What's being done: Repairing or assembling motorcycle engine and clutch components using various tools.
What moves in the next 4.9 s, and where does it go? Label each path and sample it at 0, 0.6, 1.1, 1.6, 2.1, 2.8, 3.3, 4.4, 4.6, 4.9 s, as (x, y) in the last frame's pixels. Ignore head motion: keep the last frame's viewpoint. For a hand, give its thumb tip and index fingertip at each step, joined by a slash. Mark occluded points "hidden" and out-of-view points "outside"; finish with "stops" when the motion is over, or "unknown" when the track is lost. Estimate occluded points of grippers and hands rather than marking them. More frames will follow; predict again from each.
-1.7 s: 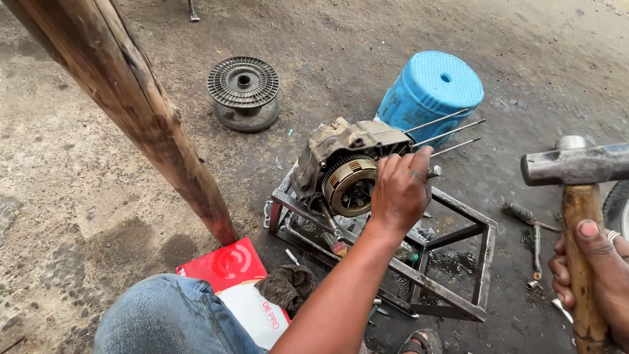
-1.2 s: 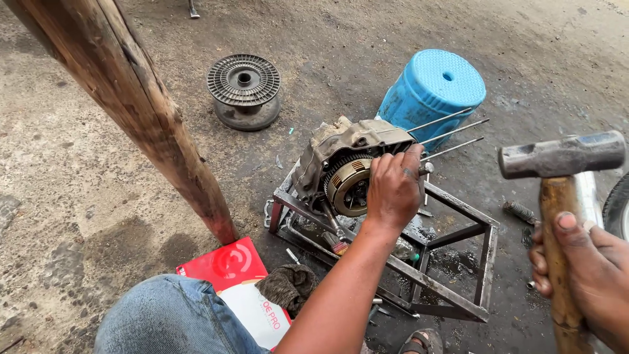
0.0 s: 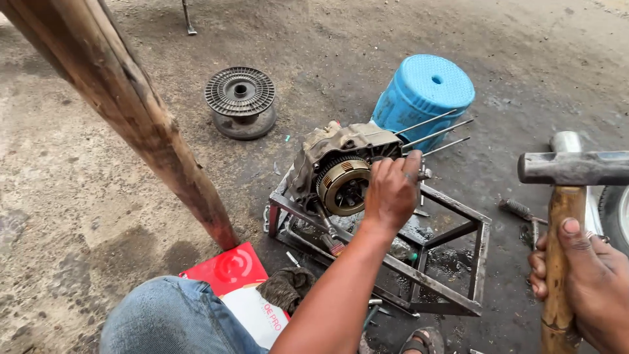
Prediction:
wooden-handled hammer: (567, 211) (553, 217) (534, 161) (474, 219) (506, 247) (530, 237) outside (510, 262) (552, 249) (624, 254)
metal socket wrench: (418, 175) (409, 165) (404, 164) (388, 165) (413, 173) (416, 177) (418, 176) (416, 183) stops
left hand: (405, 170)/(413, 150) (400, 163)/(405, 143) (400, 161)/(400, 142) (396, 159)/(400, 150) (407, 170)/(414, 152) (405, 172)/(415, 156) (403, 173)/(411, 158) (402, 177)/(412, 164) stops
right hand: (573, 226)/(541, 249) (560, 226)/(529, 250) (531, 178)/(532, 201) (472, 217)/(475, 245) (497, 264)/(495, 270) (521, 252)/(506, 259) (540, 230)/(521, 224) (509, 267)/(494, 294) (564, 262)/(532, 279) (556, 212)/(537, 235)

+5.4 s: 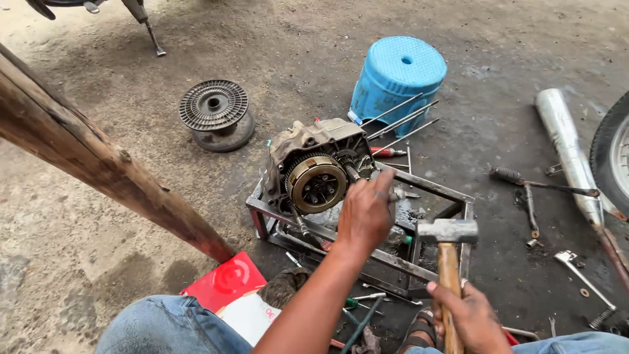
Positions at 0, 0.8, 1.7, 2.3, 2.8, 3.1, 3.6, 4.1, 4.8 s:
wooden-handled hammer: (449, 267) (349, 293) (355, 297) stops
metal socket wrench: (390, 195) hidden (301, 273) (301, 273) (301, 273) (301, 273) hidden hidden hidden
left hand: (387, 197)/(392, 174) (293, 281)/(292, 272) (325, 191)/(325, 184) (327, 185)/(325, 186) (323, 190)/(322, 190) (323, 191)/(324, 189) (333, 250)/(324, 240) (327, 283)/(318, 266) (327, 286)/(319, 266)
right hand: (436, 282)/(440, 290) (364, 307)/(358, 295) (352, 190)/(351, 187) (351, 189)/(352, 185) (353, 187)/(354, 184) (354, 186)/(354, 184) (352, 188)/(357, 186) (354, 201)/(360, 197) (330, 185)/(343, 184)

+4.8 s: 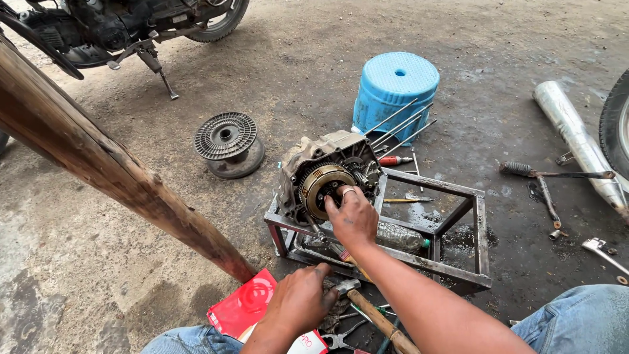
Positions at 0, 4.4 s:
left hand: (335, 294)/(326, 276) (330, 320)/(322, 297)
right hand: (328, 199)/(341, 196) outside

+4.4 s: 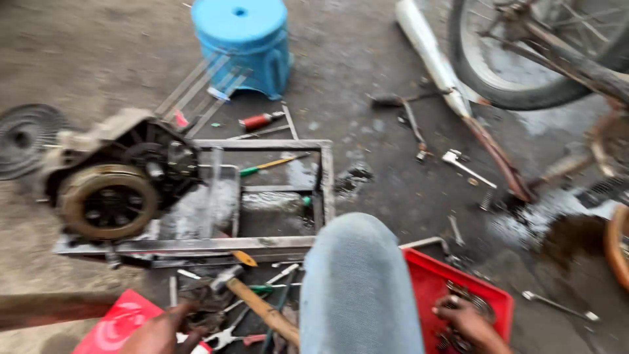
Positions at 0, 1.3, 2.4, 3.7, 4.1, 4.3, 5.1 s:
clutch coil spring: hidden hidden (100, 269) (147, 211) stops
left hand: (201, 333)/(194, 306) (205, 273)/(221, 266) (107, 276)/(132, 270) (100, 235)/(95, 220) (106, 231)/(102, 223) (119, 244)/(116, 238) (119, 228)/(112, 224)
right hand: (436, 311)/(438, 310) (396, 204)/(399, 188) (113, 288)/(109, 254) (146, 224)/(155, 206) stops

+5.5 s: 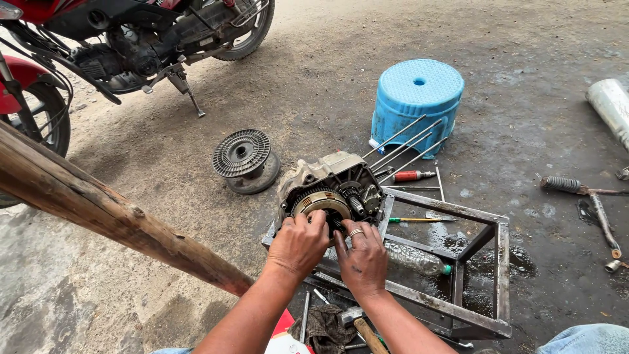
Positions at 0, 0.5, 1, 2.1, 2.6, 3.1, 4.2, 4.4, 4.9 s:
clutch coil spring: hidden hidden hidden (296, 241) (298, 265) (333, 219) (326, 219) (326, 217) (330, 216)
left hand: (317, 233)/(310, 229) (315, 234)/(311, 231) (312, 236)/(310, 229) (302, 212)/(312, 214) (279, 228)/(311, 218) (318, 233)/(311, 224) (316, 235)/(313, 232) stops
right hand: (336, 232)/(344, 222) (334, 227)/(343, 221) (334, 231)/(344, 221) (338, 231)/(342, 220) (303, 276)/(299, 253) (335, 228)/(341, 215) (326, 224)/(330, 208) (327, 223)/(330, 213) (327, 220)/(335, 208)

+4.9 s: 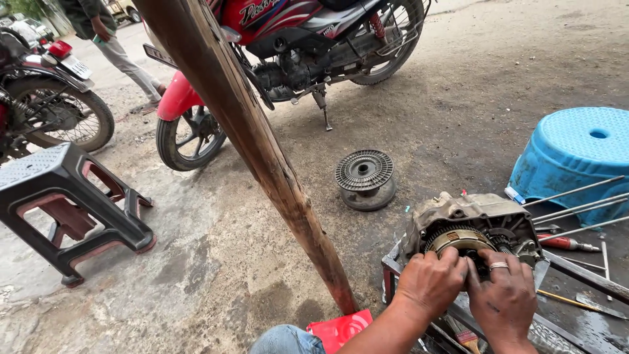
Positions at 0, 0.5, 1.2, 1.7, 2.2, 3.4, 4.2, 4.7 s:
clutch coil spring: hidden hidden (455, 304) (465, 295) (476, 301) (467, 283) (493, 292) (494, 298)
left hand: (455, 271)/(453, 267) (452, 274)/(453, 266) (451, 285)/(449, 261) (450, 286)/(465, 289) (457, 288)/(452, 281) (447, 276)/(454, 263) (449, 273)/(448, 272) (449, 276)/(451, 271)
right hand: (468, 263)/(481, 252) (471, 264)/(484, 253) (462, 317)/(459, 298) (469, 311)/(476, 306) (472, 313)/(478, 299) (463, 292)/(470, 281) (491, 292)/(497, 287) (488, 300)/(496, 295)

